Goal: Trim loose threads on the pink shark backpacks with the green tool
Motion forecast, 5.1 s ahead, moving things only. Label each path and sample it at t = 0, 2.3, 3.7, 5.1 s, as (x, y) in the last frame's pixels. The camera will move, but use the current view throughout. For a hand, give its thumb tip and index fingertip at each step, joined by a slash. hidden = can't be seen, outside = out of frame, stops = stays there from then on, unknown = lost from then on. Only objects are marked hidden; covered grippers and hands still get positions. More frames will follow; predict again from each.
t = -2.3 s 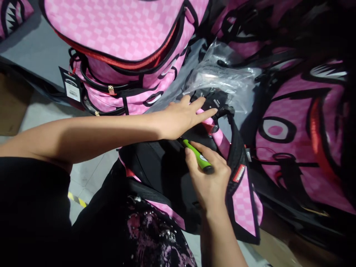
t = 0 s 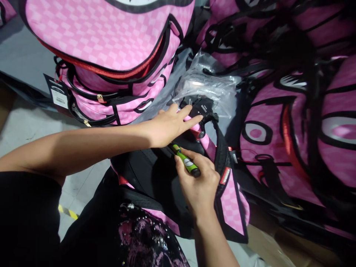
green pen-shaped tool: (186, 161) hidden (160, 143) (329, 224)
pink shark backpack: (177, 185) (170, 181) (161, 191) (176, 190)
left hand: (167, 127)/(201, 116) (164, 129)/(195, 114) (146, 145)/(147, 118) (145, 139)/(139, 122)

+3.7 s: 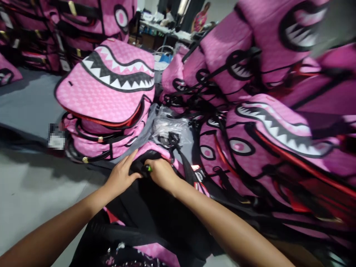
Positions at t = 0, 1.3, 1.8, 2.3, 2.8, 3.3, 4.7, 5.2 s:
green pen-shaped tool: (149, 168) (248, 201) hidden hidden hidden hidden hidden (215, 218)
pink shark backpack: (156, 208) (160, 200) (235, 227) (308, 188) outside outside (282, 144) (282, 144)
pink shark backpack: (108, 85) (108, 85) (108, 85) (108, 85) (106, 90) (120, 88) hidden (178, 218)
left hand: (138, 172)/(137, 150) (136, 167)/(129, 154) (194, 151)/(173, 134) (245, 114)/(255, 83) (131, 120)/(127, 116) (130, 126)/(128, 121) unknown
right hand: (152, 169)/(145, 170) (227, 198)/(223, 187) unknown

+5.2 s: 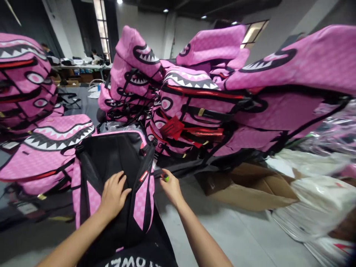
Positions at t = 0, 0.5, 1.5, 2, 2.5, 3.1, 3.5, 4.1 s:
green pen-shaped tool: (165, 178) (132, 169) (160, 170) (154, 168) (154, 167) (153, 165) stops
pink shark backpack: (114, 185) (120, 171) (121, 158) (115, 159) (114, 157) stops
left hand: (127, 192)/(131, 179) (137, 166)/(139, 164) (139, 171)/(139, 160) (139, 170)/(137, 166) (138, 168)/(137, 166) stops
right hand: (156, 176)/(158, 171) (126, 168)/(125, 158) (151, 168)/(152, 164) (144, 166)/(146, 167) (144, 166)/(146, 167) stops

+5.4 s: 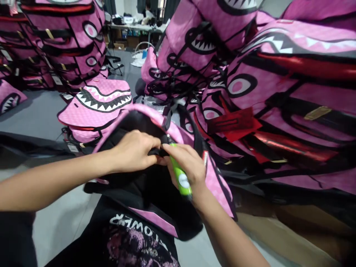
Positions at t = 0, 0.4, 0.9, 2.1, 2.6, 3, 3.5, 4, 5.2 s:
green pen-shaped tool: (180, 172) (169, 166) (172, 162) (165, 153) (164, 153) (164, 154) (165, 154) (151, 157) (144, 152)
pink shark backpack: (159, 171) (158, 179) (160, 179) (154, 169) (153, 169) (153, 169) (154, 171) (158, 176) (152, 170)
left hand: (162, 158)/(158, 153) (156, 145)/(167, 127) (152, 154)/(169, 130) (153, 144)/(165, 127) (153, 145)/(165, 127) (153, 144)/(165, 127) (151, 144)/(164, 127) (133, 153)/(149, 125) (131, 142)/(150, 128)
right hand: (168, 159)/(163, 148) (161, 159)/(159, 153) (163, 158)/(165, 149) (158, 154)/(154, 150) (158, 155)/(155, 150) (158, 154)/(155, 150) (158, 154)/(156, 151) (146, 157)/(144, 152) (139, 153)/(137, 149)

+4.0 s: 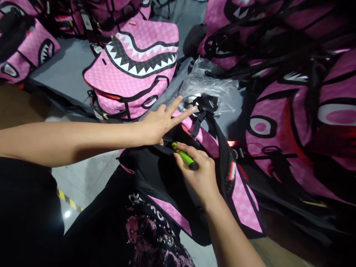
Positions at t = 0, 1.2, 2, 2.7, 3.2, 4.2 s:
green pen-shaped tool: (185, 156) (175, 147) (181, 148) (178, 147) (174, 146) (173, 146)
pink shark backpack: (186, 182) (180, 172) (174, 168) (173, 166) stops
left hand: (159, 139)/(195, 107) (159, 126)/(193, 110) (159, 126)/(192, 111) (161, 128)/(192, 111) (161, 127)/(192, 111) (161, 121)/(191, 110)
right hand: (177, 154)/(176, 147) (168, 146)/(166, 139) (169, 145)/(172, 141) (172, 146)/(168, 141) (169, 146)/(166, 141) (168, 145)/(168, 141)

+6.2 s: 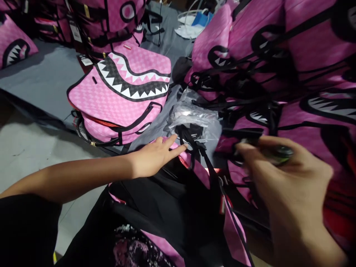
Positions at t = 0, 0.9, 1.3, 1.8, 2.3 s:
green pen-shaped tool: (275, 154) (166, 178) (160, 172) (148, 169) (303, 241)
pink shark backpack: (175, 211) (156, 214) (154, 210) (154, 209) (163, 205)
left hand: (153, 156)/(186, 146) (148, 175)/(151, 146) (144, 175)/(146, 148) (140, 172)/(142, 150) (142, 171)/(140, 151)
right hand: (226, 143)/(233, 142) (169, 179)/(161, 178) (166, 177)/(159, 174) (152, 170)/(147, 166) (274, 227)/(265, 213)

